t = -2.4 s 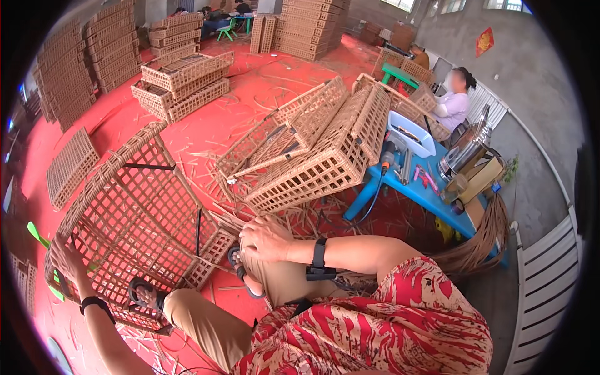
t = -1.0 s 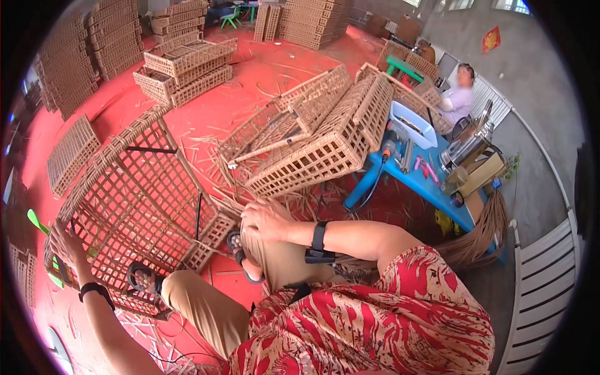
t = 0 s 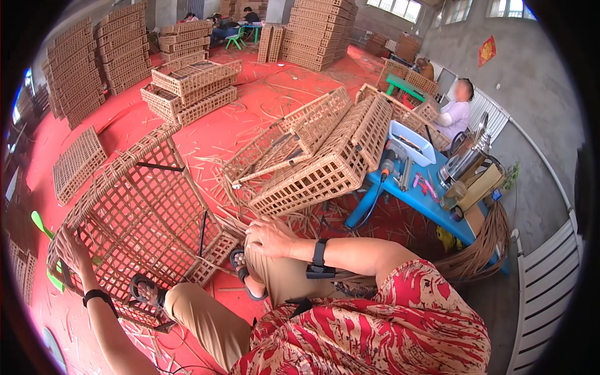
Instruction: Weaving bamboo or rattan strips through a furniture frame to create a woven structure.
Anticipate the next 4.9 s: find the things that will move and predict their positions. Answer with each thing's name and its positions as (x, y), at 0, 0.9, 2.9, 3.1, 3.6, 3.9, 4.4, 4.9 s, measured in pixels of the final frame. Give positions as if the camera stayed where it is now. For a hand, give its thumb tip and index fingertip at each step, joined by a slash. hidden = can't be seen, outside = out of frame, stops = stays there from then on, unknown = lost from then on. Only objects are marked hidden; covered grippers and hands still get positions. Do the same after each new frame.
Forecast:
right hand: (252, 245)/(250, 233) (249, 248)/(248, 235) (235, 249)/(235, 237) (226, 251)/(227, 240) (228, 253)/(228, 244) (230, 254)/(230, 246) (245, 248)/(246, 238) (247, 247)/(249, 236)

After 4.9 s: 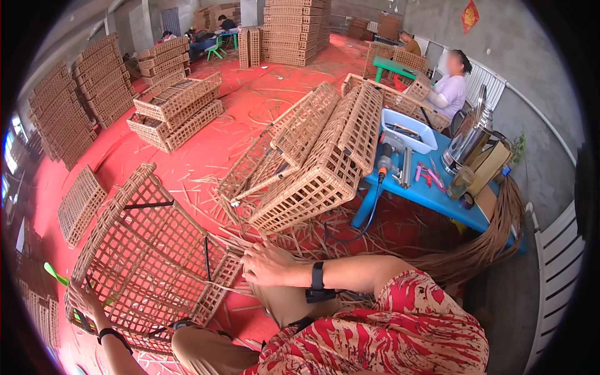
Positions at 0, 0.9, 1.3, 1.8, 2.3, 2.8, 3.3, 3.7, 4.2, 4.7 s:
right hand: (246, 274)/(246, 262) (245, 273)/(246, 261) (240, 275)/(240, 264) (239, 275)/(238, 264) (235, 280)/(235, 270) (239, 275)/(236, 264) stops

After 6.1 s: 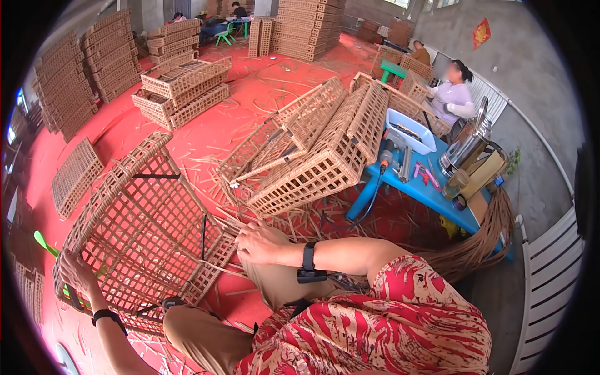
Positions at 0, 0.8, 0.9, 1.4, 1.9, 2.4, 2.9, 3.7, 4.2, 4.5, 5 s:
large woven rattan basket frame: (142, 236) (142, 236) (142, 236) (142, 237) (142, 237) (144, 234) (139, 254) (140, 246) (138, 242) stops

